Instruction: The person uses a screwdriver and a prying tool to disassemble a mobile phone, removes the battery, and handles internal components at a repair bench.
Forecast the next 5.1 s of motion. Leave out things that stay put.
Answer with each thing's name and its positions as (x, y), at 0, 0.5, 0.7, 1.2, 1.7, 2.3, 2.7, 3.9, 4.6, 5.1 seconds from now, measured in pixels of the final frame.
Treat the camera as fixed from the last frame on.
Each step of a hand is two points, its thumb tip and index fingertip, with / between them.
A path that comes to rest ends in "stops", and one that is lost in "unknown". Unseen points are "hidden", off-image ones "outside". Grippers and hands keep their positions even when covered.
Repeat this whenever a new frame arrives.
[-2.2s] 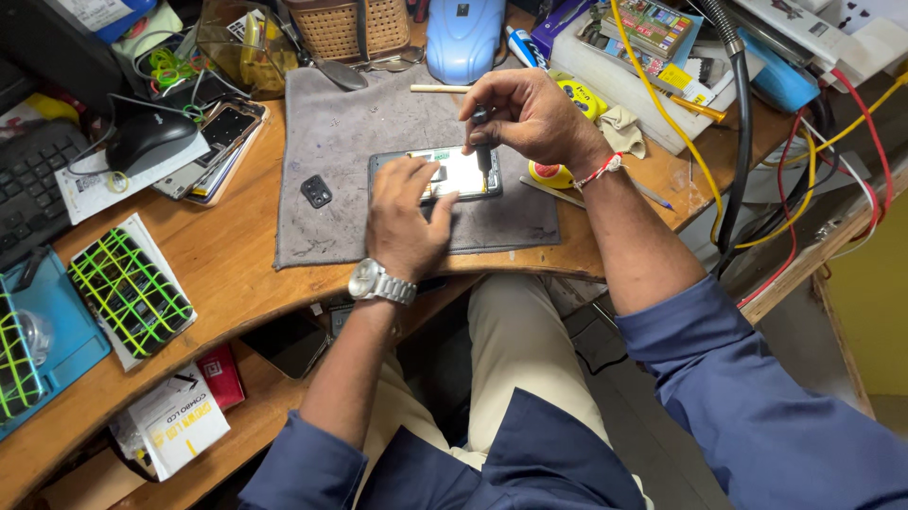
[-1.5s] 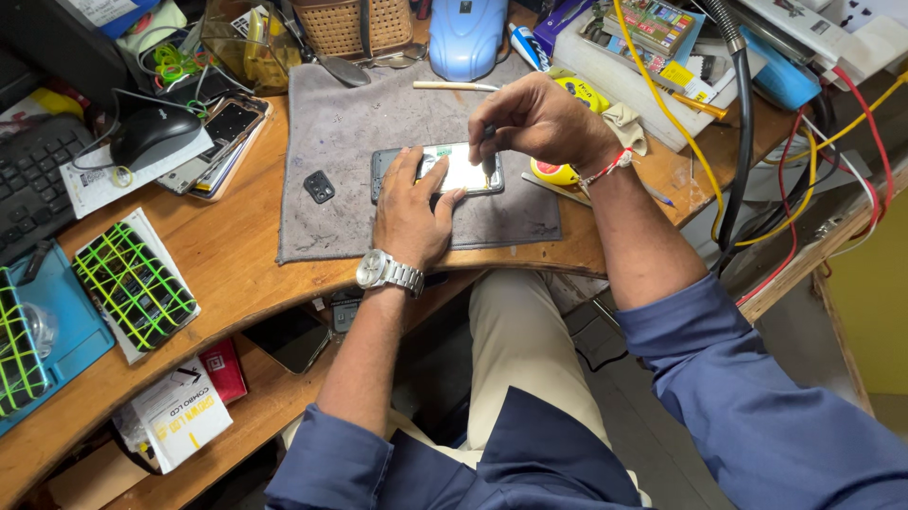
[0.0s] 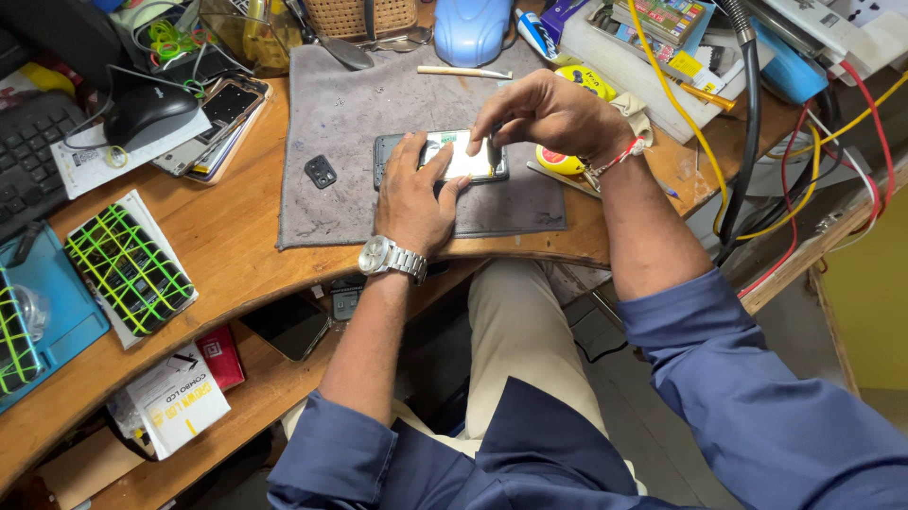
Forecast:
precision screwdriver: (494, 146) (459, 156) (439, 146) (413, 148) (404, 156) (418, 157) (416, 156) (485, 132) hidden hidden
left hand: (464, 180)/(449, 146) (464, 182)/(448, 146) (463, 180)/(448, 145) (464, 179)/(448, 145) (464, 180)/(446, 144) (463, 180)/(439, 134) (464, 180)/(439, 137) (475, 191)/(463, 170) (483, 179)/(483, 179) (482, 174)/(484, 171)
right hand: (499, 153)/(479, 141) (491, 148)/(472, 136) (500, 138)/(483, 118) (493, 149)/(479, 126) (489, 143)/(476, 121) (489, 142)/(480, 116) (487, 138)/(484, 112) (525, 83)/(531, 65) (514, 117)/(522, 105) (509, 117)/(517, 108)

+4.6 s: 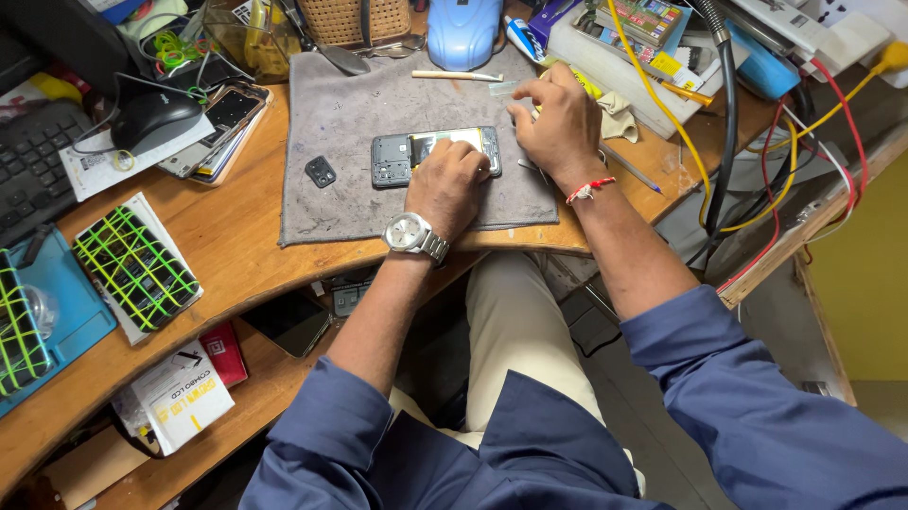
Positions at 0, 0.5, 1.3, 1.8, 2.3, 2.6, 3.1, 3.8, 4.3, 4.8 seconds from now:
smartphone with exposed battery: (434, 154) (435, 155) (440, 153) (440, 153) (435, 158) (421, 158) (395, 167) (396, 138) (388, 139) (368, 168)
left hand: (481, 173)/(481, 173) (480, 168)/(481, 165) (363, 88)/(362, 92) (359, 93)/(354, 75) (376, 198)/(360, 164) (398, 205)/(341, 152) (411, 201)/(383, 137) (410, 182)/(411, 124) (386, 157)/(372, 157) (384, 162)/(371, 150)
right hand: (509, 113)/(516, 101) (505, 112)/(512, 104) (507, 104)/(515, 99) (488, 136)/(490, 101) (473, 191)/(454, 114) (475, 188)/(442, 118) (431, 175)/(396, 82) (454, 155)/(383, 137) (444, 186)/(372, 124) (493, 85)/(489, 71)

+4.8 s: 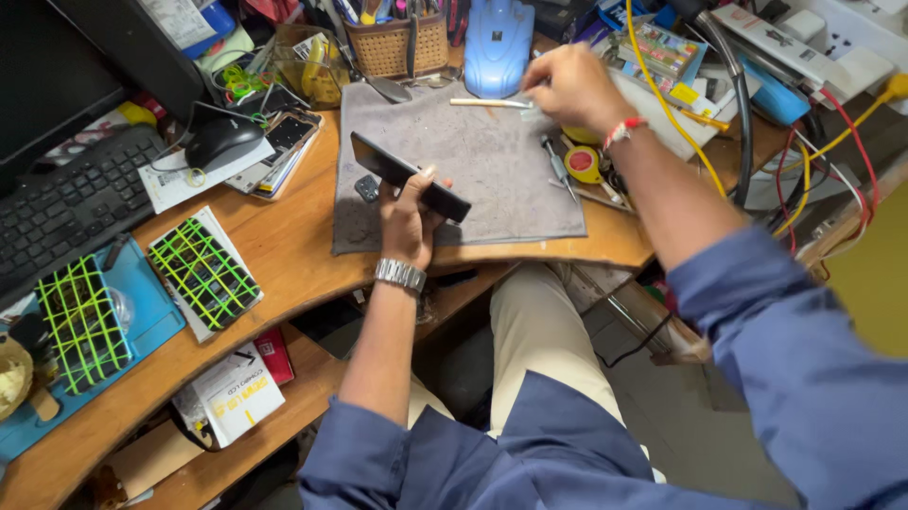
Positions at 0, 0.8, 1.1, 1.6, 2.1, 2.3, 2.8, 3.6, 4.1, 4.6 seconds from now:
smartphone with exposed battery: (410, 177) (414, 177) (416, 171) (418, 169) (420, 168) (420, 168) (422, 168) (425, 170) (437, 168) (440, 169)
thin metal prying blade: (532, 113) (508, 113) (473, 167) (471, 169) (472, 171) (472, 172) (473, 174) (495, 170) (482, 182) (487, 188)
left hand: (425, 172)/(411, 162) (436, 170)/(410, 161) (442, 170)/(413, 161) (445, 170)/(412, 160) (447, 170)/(415, 160) (447, 170)/(416, 160) (452, 174)/(417, 158) (450, 166)/(424, 159) (473, 168)/(415, 169) (477, 172)/(403, 166)
right hand: (521, 108)/(517, 95) (517, 120)/(518, 113) (478, 175)/(476, 167) (476, 183)/(474, 174) (479, 184)/(474, 173) (477, 183)/(473, 173) (476, 183)/(472, 174) (500, 180)/(496, 174) (489, 184)/(485, 181) (495, 187)/(491, 187)

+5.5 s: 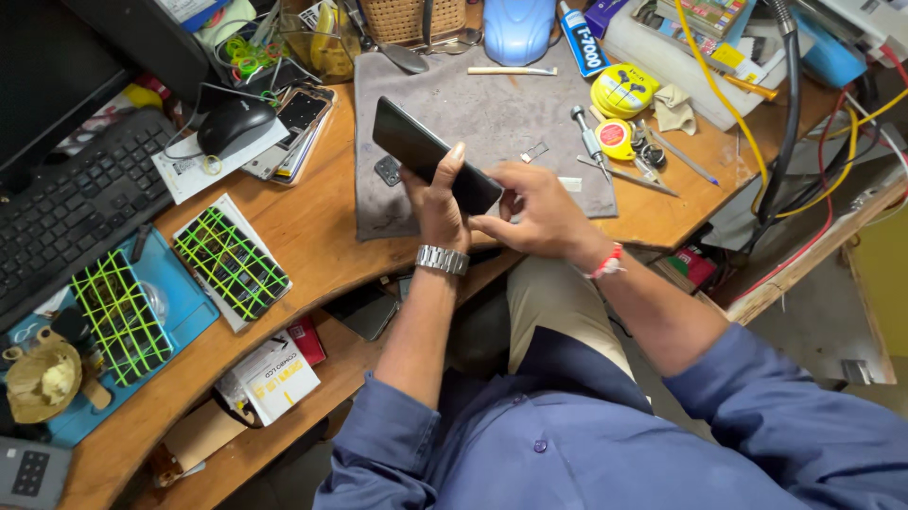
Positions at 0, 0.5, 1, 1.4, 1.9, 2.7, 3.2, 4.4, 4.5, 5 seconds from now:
smartphone with exposed battery: (436, 156) (462, 153) (462, 154) (465, 151) (472, 146) (474, 151) (479, 155) (470, 150) (472, 157) (482, 155)
left hand: (460, 155)/(429, 143) (489, 191)/(429, 134) (491, 192)/(432, 134) (494, 191)/(438, 127) (503, 180)/(446, 130) (487, 155)/(439, 116) (462, 131)/(418, 96) (410, 96)/(426, 100) (413, 96)/(427, 93) (475, 127)/(458, 67)
right hand: (483, 218)/(483, 190) (481, 197)/(486, 188) (481, 199)/(481, 177) (483, 202)/(483, 180) (492, 191)/(491, 179) (495, 194)/(495, 182) (487, 195)/(492, 188) (482, 196)/(481, 166) (479, 198)/(483, 172) (483, 199)/(493, 191)

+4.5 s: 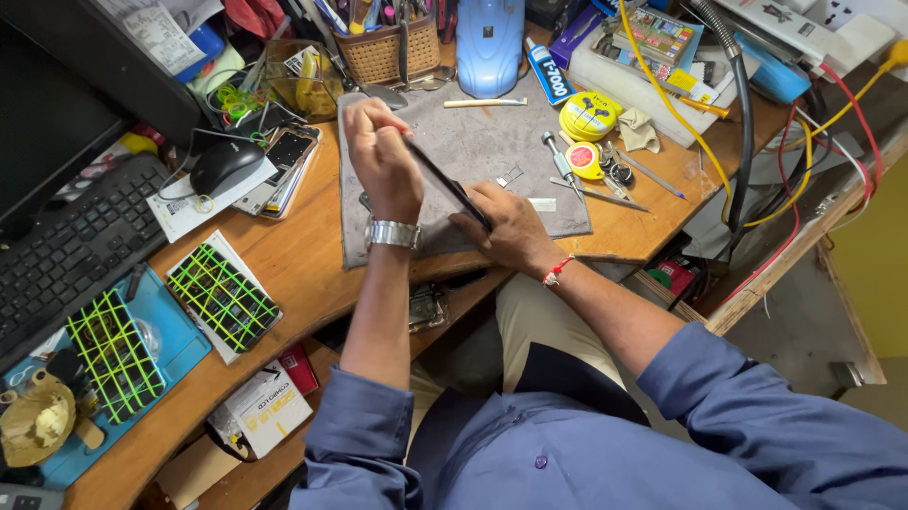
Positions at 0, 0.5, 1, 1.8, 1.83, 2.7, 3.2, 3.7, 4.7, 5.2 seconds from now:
smartphone with exposed battery: (445, 181) (452, 180) (459, 180) (453, 179) (453, 180) (435, 197) (446, 203) stops
left hand: (387, 128)/(399, 125) (439, 155)/(423, 101) (449, 163)/(434, 111) (404, 130)/(436, 124) (401, 130)/(435, 127) (480, 211)/(472, 161) (494, 224)/(470, 196) (477, 218)/(464, 185) (432, 184)/(389, 156) (414, 176)/(393, 161)
right hand: (455, 219)/(457, 195) (458, 221)/(467, 213) (466, 222)/(465, 214) (460, 217)/(470, 218) (460, 217)/(470, 218) (498, 225)/(481, 194) (510, 234)/(493, 216) (490, 223)/(481, 212) stops

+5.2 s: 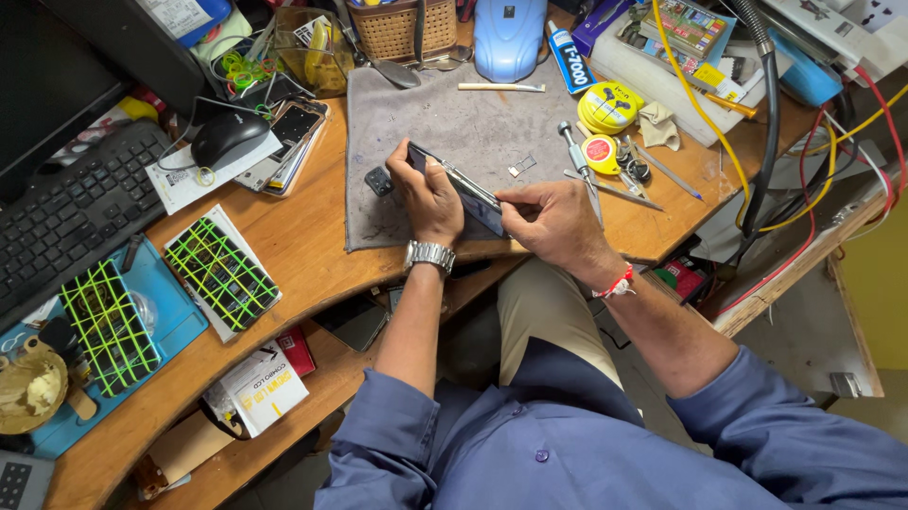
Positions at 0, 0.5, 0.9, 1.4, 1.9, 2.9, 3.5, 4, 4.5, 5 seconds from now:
smartphone with exposed battery: (463, 191) (454, 191) (453, 203) (444, 218) (443, 214) (445, 207) (445, 209) (440, 206) (437, 204) (436, 198)
dark grey phone inner frame: hidden (457, 184) (456, 197) (446, 200) (460, 184) (497, 120) stops
left hand: (428, 159)/(407, 142) (403, 153)/(403, 155) (396, 159)/(397, 160) (377, 166)/(389, 154) (337, 172)/(378, 150) (333, 171)/(379, 145) (335, 168)/(381, 143) (338, 171)/(384, 147) (334, 171)/(384, 142) (332, 164)/(380, 127)
right hand: (506, 207)/(499, 196) (499, 216)/(493, 202) (486, 228)/(481, 211) (480, 243)/(474, 227) (507, 203)/(500, 192) (443, 187)/(441, 177) (434, 185)/(436, 179) (457, 210)/(466, 178) (432, 256)/(433, 182) (447, 240)/(437, 182)

